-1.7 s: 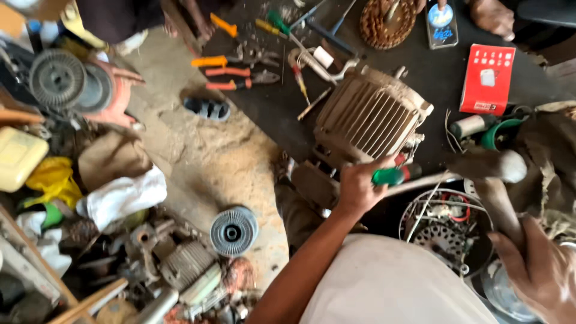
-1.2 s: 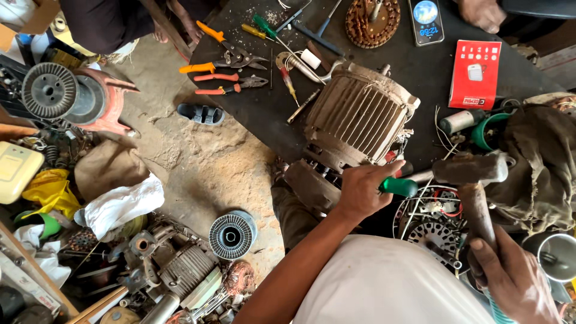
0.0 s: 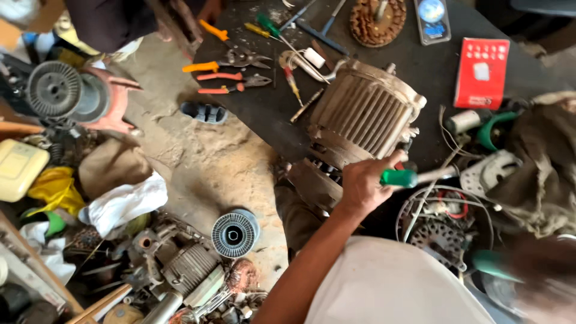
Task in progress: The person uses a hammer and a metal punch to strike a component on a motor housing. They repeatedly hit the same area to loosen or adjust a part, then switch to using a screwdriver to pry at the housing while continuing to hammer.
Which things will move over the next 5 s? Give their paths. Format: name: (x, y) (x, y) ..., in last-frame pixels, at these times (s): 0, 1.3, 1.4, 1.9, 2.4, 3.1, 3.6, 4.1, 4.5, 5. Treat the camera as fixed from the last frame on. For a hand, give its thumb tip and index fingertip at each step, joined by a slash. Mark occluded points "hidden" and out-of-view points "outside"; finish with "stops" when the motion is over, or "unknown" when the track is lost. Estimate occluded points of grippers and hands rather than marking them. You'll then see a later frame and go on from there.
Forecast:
hammer with wooden handle: (536, 265) (459, 195) (457, 195) (459, 206) (478, 211) (457, 199) (448, 197) (428, 197) stops
large green-handled screwdriver: (397, 178) (392, 189) (392, 189) (393, 186) (387, 188) (390, 187) (377, 179) (311, 146) (302, 141) (309, 142)
left hand: (400, 173)/(403, 153) (387, 182)/(399, 161) (388, 180)/(399, 159) (388, 179)/(401, 157) (384, 181)/(395, 160) (383, 180)/(397, 160) (377, 176)/(388, 154) (334, 141)/(340, 137) (328, 134)/(333, 133) (335, 135)/(339, 130)
right hand: (465, 248)/(475, 233) (462, 236)/(465, 246) (461, 237)/(464, 248) (465, 251)/(480, 237) (477, 252)/(497, 233) (458, 235)/(463, 242) (454, 238)/(459, 231) (440, 241)/(451, 222) (438, 239)/(441, 239) (435, 233)/(443, 229)

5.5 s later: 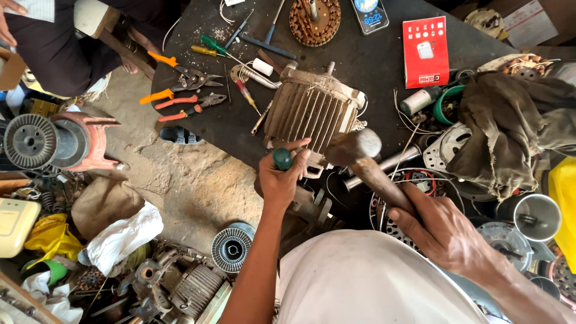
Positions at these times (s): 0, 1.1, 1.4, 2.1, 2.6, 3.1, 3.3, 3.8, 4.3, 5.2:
hammer with wooden handle: (366, 168) (354, 160) (367, 157) (348, 163) (312, 152) (330, 153) (361, 148) (350, 135) (335, 74) (374, 103)
large green-handled screwdriver: (283, 159) (277, 157) (275, 159) (282, 162) (282, 161) (281, 167) (283, 162) (282, 162) (265, 158) (251, 151)
left hand: (307, 153)/(306, 143) (297, 152)/(299, 144) (299, 151)/(301, 144) (307, 158)/(306, 149) (305, 158)/(306, 155) (308, 163)/(307, 160) (308, 157)/(309, 152) (301, 149)/(304, 141) (291, 149)/(295, 138) (285, 142)/(282, 117)
right hand: (392, 219)/(402, 184) (382, 204)/(401, 188) (398, 202)/(415, 189) (379, 206)/(396, 194) (365, 190)/(378, 172) (369, 192)/(385, 172) (394, 191)/(412, 183) (354, 183)/(351, 153) (347, 160)/(353, 126) (404, 165)/(416, 146)

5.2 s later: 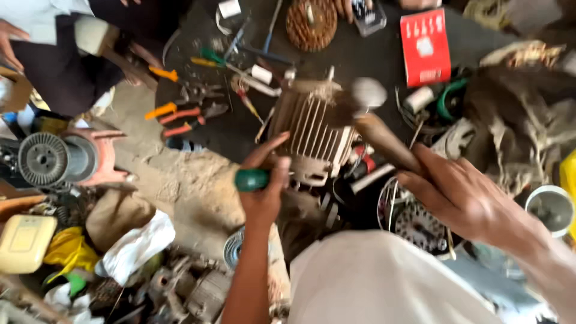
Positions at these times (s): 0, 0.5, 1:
hammer with wooden handle: (367, 124) (389, 182) (378, 178)
large green-handled screwdriver: (252, 179) (259, 184) (267, 191)
left hand: (285, 168)/(279, 144) (290, 173)/(292, 162) (292, 179)/(295, 171)
right hand: (403, 183)/(412, 162) (416, 226)/(428, 207) (405, 220)/(416, 213)

